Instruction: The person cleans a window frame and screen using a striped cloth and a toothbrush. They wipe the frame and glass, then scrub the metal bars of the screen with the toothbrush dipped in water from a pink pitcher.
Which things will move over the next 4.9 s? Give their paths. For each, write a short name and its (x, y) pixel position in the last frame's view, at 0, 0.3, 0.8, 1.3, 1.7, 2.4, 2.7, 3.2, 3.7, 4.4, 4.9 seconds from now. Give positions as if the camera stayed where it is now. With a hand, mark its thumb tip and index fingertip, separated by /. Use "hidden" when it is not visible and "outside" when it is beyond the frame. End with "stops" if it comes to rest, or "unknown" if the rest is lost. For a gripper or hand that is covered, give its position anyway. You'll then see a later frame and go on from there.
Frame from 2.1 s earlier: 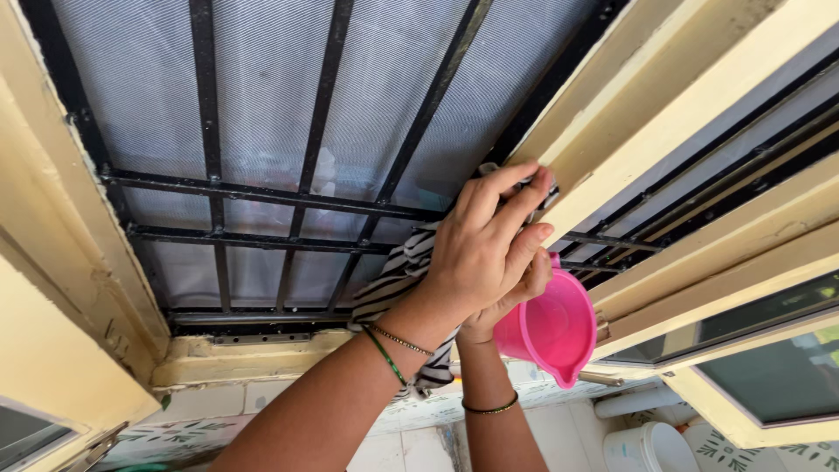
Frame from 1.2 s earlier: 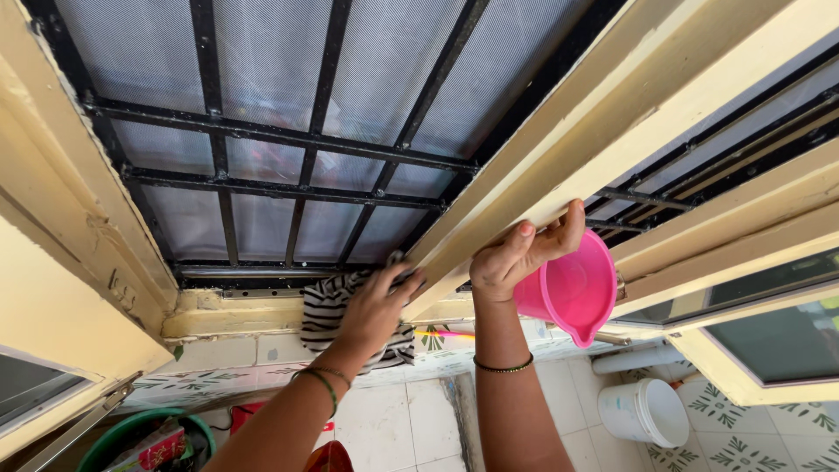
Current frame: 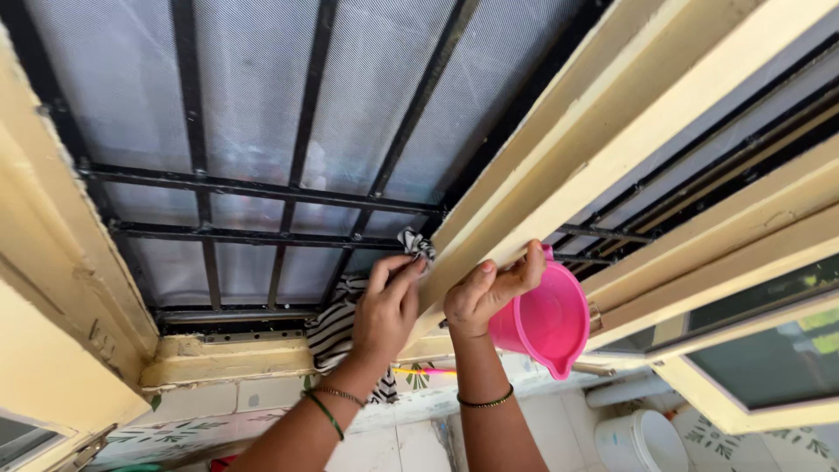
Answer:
black-and-white striped cloth: (338, 321) (344, 321) (332, 362) (332, 325) (326, 332) (312, 348) (321, 352) (318, 354) (320, 361) (333, 373) (331, 363)
left hand: (414, 282)/(422, 258) (435, 241)/(428, 215) (410, 260)/(414, 236) (414, 267)/(418, 243) (382, 301)/(381, 286) (367, 327)/(371, 315) (392, 315)/(391, 312) (372, 327)/(368, 321) (373, 346)/(373, 344) outside/(380, 407) outside/(216, 438)
right hand: (489, 263)/(537, 243) (491, 263)/(540, 243) (496, 261)/(545, 242) (490, 254)/(540, 235) (491, 252)/(540, 232) (487, 256)/(536, 234) (492, 253)/(541, 231) (491, 236)/(545, 213) (498, 235)/(554, 217) (440, 378)/(435, 351) (366, 366)/(364, 329)

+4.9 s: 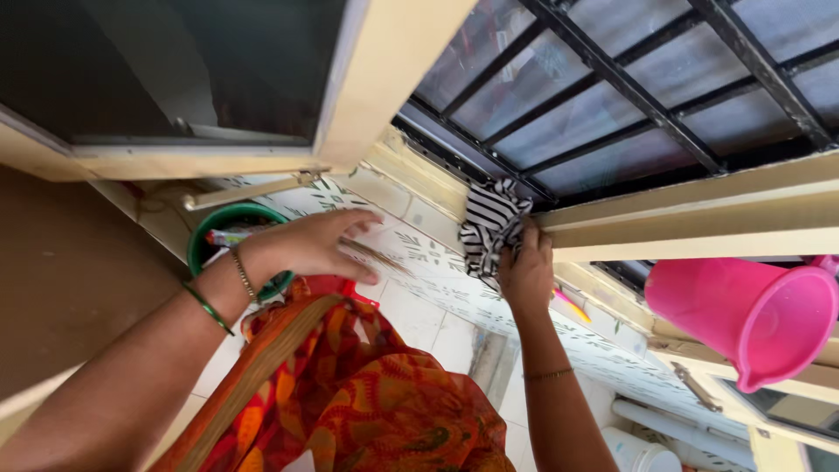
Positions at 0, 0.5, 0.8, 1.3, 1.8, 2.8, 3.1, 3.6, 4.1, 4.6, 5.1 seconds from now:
black-and-white striped cloth: (490, 226) (475, 243) (474, 223) (429, 204) (427, 199) (420, 210) (403, 201) (414, 207) (411, 205) (384, 198) (375, 200)
left hand: (367, 281)/(374, 221) (446, 261)/(458, 208) (423, 217)/(402, 203) (446, 249)/(436, 193) (439, 258)/(431, 189) (429, 265)/(443, 200) (424, 261)/(437, 197) (427, 259)/(444, 199) (439, 261)/(448, 205) (441, 261)/(440, 211) (438, 270)/(435, 227)
right hand: (506, 248)/(524, 217) (501, 275)/(502, 258) (548, 242)/(548, 233) (465, 238)/(494, 191) (477, 228)/(490, 185) (493, 239)/(506, 208) (459, 239)/(465, 214) (492, 242)/(502, 227) (509, 223)/(516, 203) (457, 193)/(460, 175) (438, 216)/(440, 199)

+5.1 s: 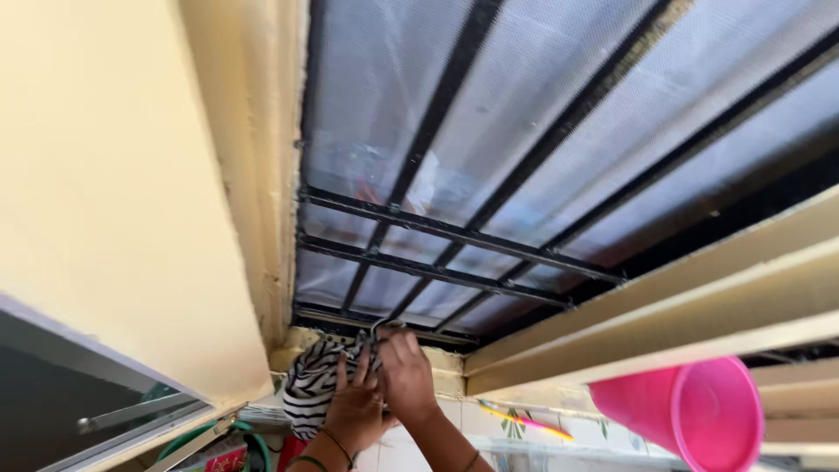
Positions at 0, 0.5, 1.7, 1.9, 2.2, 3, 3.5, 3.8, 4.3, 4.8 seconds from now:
black-and-white striped cloth: (321, 376) (337, 373) (393, 360) (392, 361) (382, 376) (386, 362) (387, 385) (395, 387) (431, 411) (458, 286)
left hand: (405, 418)/(391, 372) (415, 402)/(410, 361) (366, 319)/(370, 285) (383, 331)/(376, 284) (346, 322)/(344, 281) (377, 351)/(351, 323) (369, 334)/(360, 324) (379, 353)/(361, 336) (391, 377)/(383, 365) (358, 321)/(334, 297)
right hand: (386, 367)/(382, 352) (391, 348)/(385, 334) (418, 316)/(412, 286) (413, 316)/(407, 287) (410, 308)/(403, 281) (413, 307)/(409, 279) (417, 314)/(414, 289) (411, 318)/(418, 295) (428, 332)/(435, 308) (479, 268)/(489, 219)

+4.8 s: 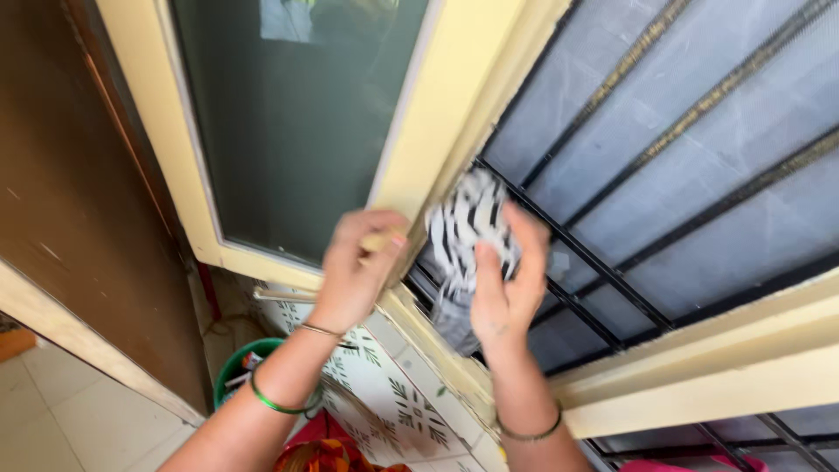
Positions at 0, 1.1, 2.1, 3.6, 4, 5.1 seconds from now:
black-and-white striped cloth: (465, 249) (378, 225) (295, 319) (279, 329) (287, 315) (287, 296)
cream-framed glass window shutter: (304, 131) (395, 105) (404, 131) (377, 163) (386, 160) (393, 161)
left hand: (397, 244)/(393, 226) (209, 142)/(207, 127) (304, 308)/(296, 272) (352, 330)/(357, 312) (307, 317)/(316, 301) (292, 304)/(303, 285)
right hand: (486, 247)/(507, 215) (304, 220)/(301, 181) (320, 298)/(321, 286) (372, 299)/(377, 277) (384, 306)/(388, 286) (385, 303)/(397, 277)

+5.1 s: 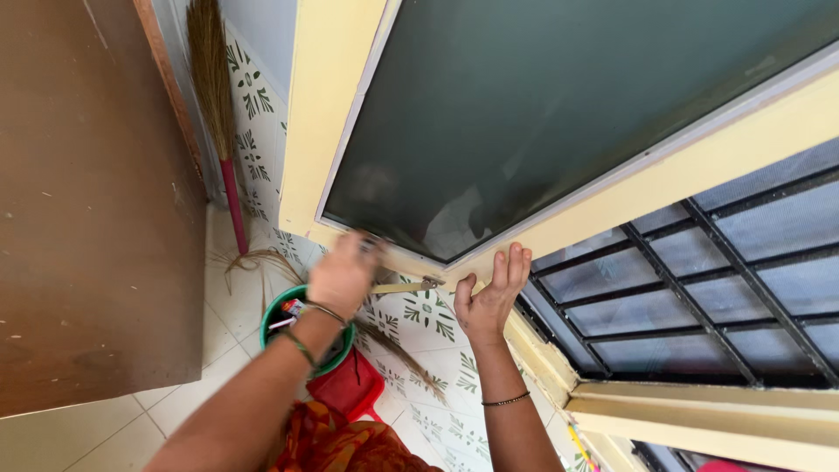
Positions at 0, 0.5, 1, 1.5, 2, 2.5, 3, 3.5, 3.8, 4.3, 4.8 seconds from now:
black-and-white striped cloth: (364, 252) (263, 292) (490, 125) (383, 211) (362, 56) outside (520, 73) (411, 217) (492, 187) outside outside
cream-framed glass window shutter: (524, 118) (538, 63) (538, 63) outside outside outside outside outside outside outside outside
left hand: (370, 261)/(381, 242) (337, 249)/(319, 228) (275, 58)/(259, 20) outside outside outside outside outside outside outside outside
right hand: (475, 274)/(501, 251) (390, 300)/(399, 263) (545, 104)/(628, 16) (321, 178)/(300, 144) outside unknown

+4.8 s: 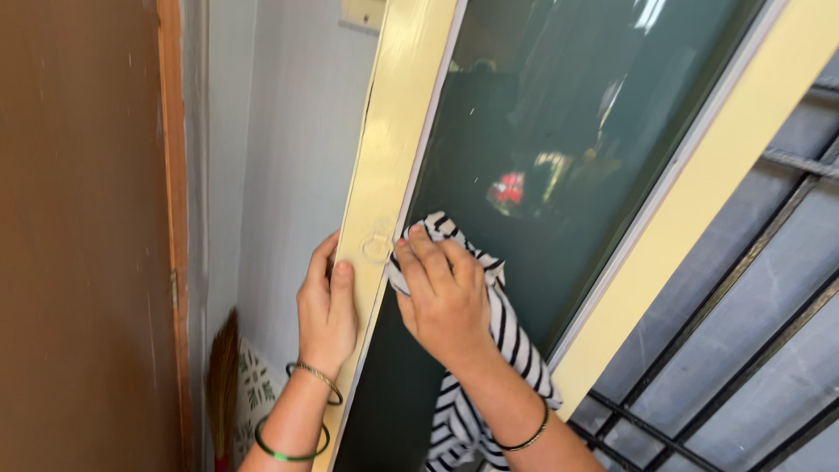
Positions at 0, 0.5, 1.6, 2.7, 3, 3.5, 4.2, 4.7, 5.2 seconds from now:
black-and-white striped cloth: (492, 334) (426, 413) (464, 402) (549, 322) (526, 356) (472, 422) outside outside outside
cream-framed glass window shutter: (537, 210) (502, 247) (583, 233) (545, 240) (506, 275) (474, 304) (453, 330) (431, 347) (574, 411)
left hand: (345, 259)/(342, 233) (347, 290)/(351, 278) (377, 311)/(375, 299) (433, 264)/(450, 234) (422, 273)/(422, 237) (383, 306)/(336, 291) (369, 336)/(328, 304) (361, 367)/(312, 331) outside
right hand: (402, 280)/(401, 240) (374, 368)/(371, 349) (482, 298)/(503, 264) (658, 168)/(678, 145) (578, 237)/(599, 211) (478, 376)/(484, 353) outside outside outside

